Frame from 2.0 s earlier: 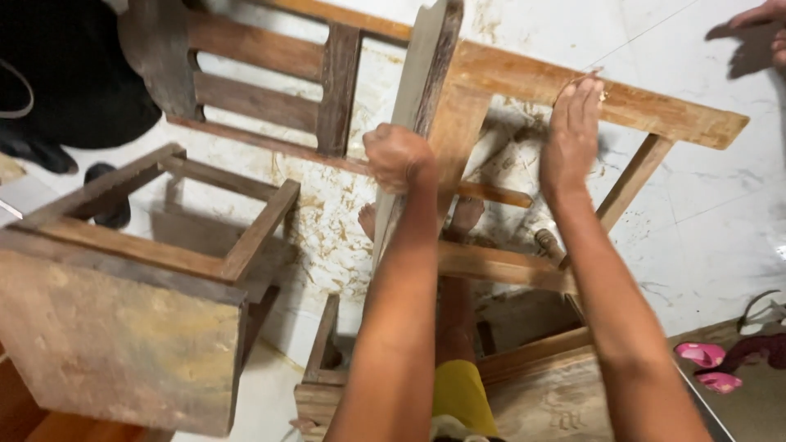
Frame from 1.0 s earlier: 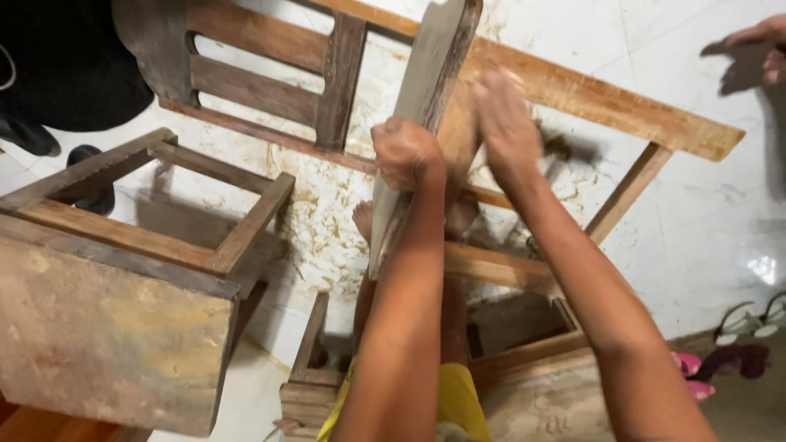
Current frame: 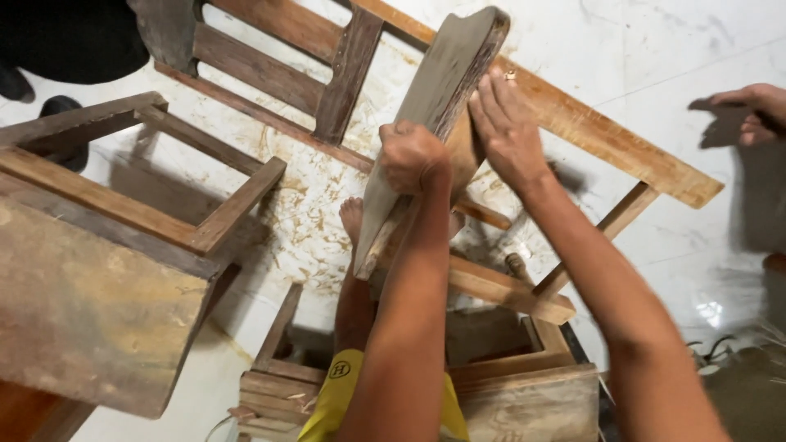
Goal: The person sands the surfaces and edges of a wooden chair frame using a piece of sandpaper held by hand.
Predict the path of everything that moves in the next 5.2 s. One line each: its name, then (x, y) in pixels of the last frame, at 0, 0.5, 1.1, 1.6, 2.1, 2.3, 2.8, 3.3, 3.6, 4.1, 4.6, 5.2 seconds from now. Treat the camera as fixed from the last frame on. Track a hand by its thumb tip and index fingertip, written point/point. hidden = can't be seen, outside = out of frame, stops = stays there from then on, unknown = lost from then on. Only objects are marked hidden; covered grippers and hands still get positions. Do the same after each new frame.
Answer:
small piece of reddish sandpaper: (502, 77) hidden hidden (511, 72) (512, 66) (513, 64) (513, 59) (542, 83) hidden hidden hidden (671, 175)
right hand: (482, 114)/(470, 96) (514, 124)/(500, 99) (501, 126)/(490, 104) (493, 101)/(484, 78) (527, 112)/(521, 80) (524, 109)/(524, 71) (495, 96)/(505, 65) (521, 115)/(509, 71) (524, 111)/(525, 79) (618, 148)/(629, 134) (659, 179)/(649, 169) (650, 173)/(665, 160)

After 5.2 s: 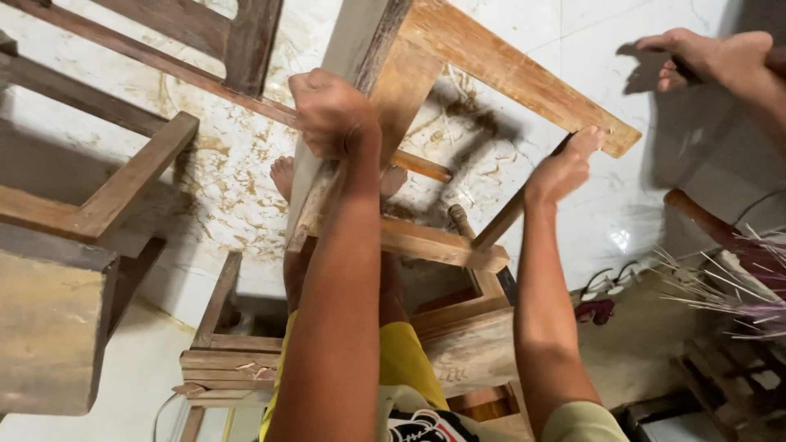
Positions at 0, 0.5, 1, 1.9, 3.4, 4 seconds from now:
wooden chair with slatted back: (378, 113) (377, 110) (375, 108) (376, 109) (369, 101) (375, 97)
small piece of reddish sandpaper: (594, 134) (585, 116) (595, 128) hidden (515, 57) (435, 8)
left hand: (294, 84)/(327, 90) (298, 80)/(324, 81) (291, 82)/(324, 88) (309, 72)/(321, 80) (293, 77)/(321, 79) (292, 73)/(324, 73)
right hand: (576, 132)/(590, 118) (569, 133)/(562, 112) (581, 130)/(579, 116) (585, 143)/(603, 121) (490, 68)/(479, 79) (424, 34)/(420, 40)

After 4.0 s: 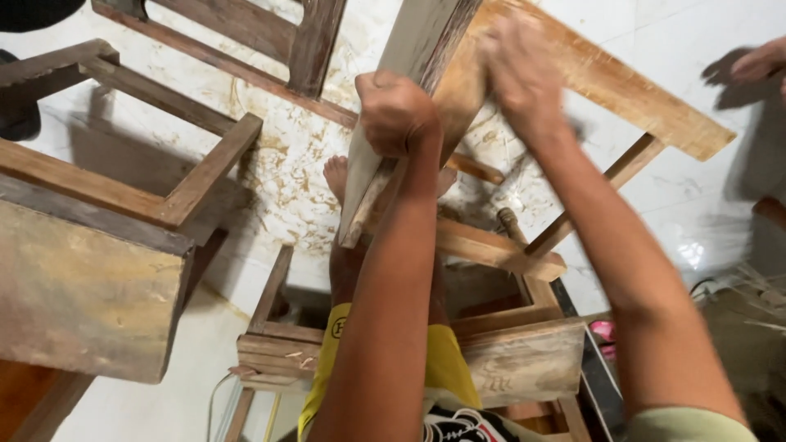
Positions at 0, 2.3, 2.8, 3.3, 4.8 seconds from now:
wooden chair with slatted back: (437, 106) (433, 119) (436, 104) (443, 96) (408, 158)
left hand: (359, 84)/(388, 83) (369, 81)/(384, 85) (368, 83)/(391, 89) (378, 86)/(393, 89) (386, 188)/(366, 176)
right hand: (493, 44)/(488, 49) (637, 147)/(645, 143) (680, 149)/(696, 118) (496, 50)/(496, 9) (402, 249)/(411, 236)

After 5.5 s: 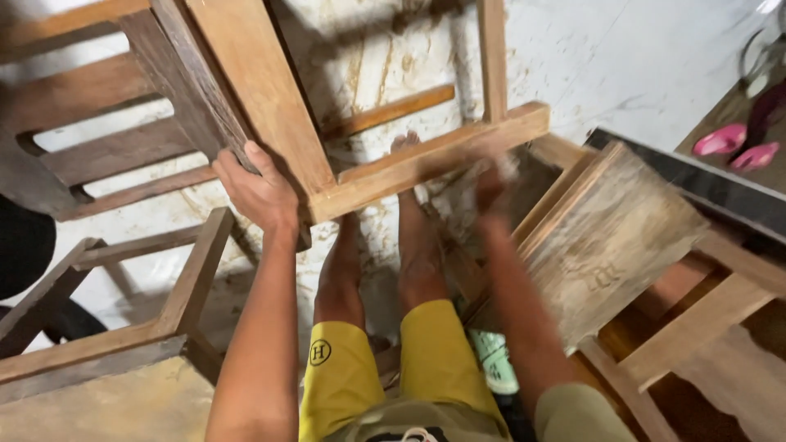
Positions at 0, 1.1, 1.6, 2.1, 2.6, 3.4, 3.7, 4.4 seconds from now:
wooden chair with slatted back: (233, 86) (235, 101) (242, 115) (250, 131) (254, 116) (249, 119) (245, 123) (243, 116)
small piece of reddish sandpaper: hidden hidden (478, 154) (303, 154) (382, 208) (321, 211) stops
left hand: (250, 145)/(239, 154) (246, 144)/(233, 149) (238, 152)/(236, 153) (260, 215)/(253, 191) (274, 215)/(266, 194) (273, 219)/(264, 198) (281, 225)/(263, 204) (282, 228)/(263, 207)
right hand: (472, 160)/(470, 148) (484, 145)/(486, 135) (478, 175)/(467, 154) (312, 184)/(287, 180) (372, 228)/(362, 217) (341, 205)/(343, 192) (313, 213)/(330, 187) (340, 218)/(329, 222)

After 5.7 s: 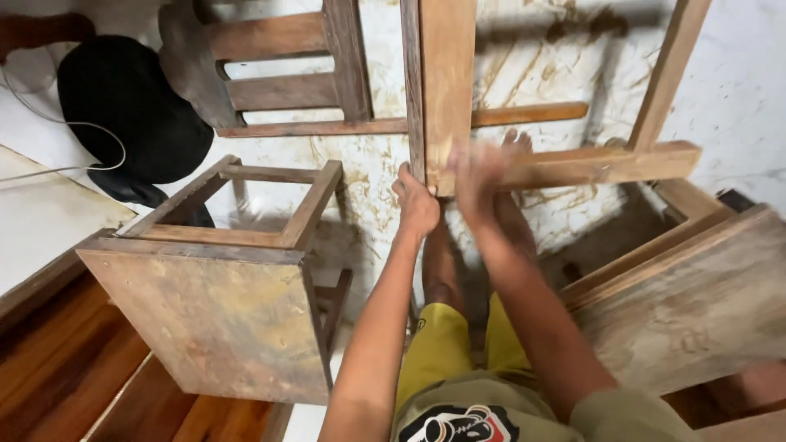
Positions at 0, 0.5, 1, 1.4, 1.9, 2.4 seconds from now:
right hand: (490, 152)/(476, 157) (494, 83)/(498, 76) (485, 43)/(494, 38) outside (457, 44)/(473, 55) (485, 60)/(475, 71)

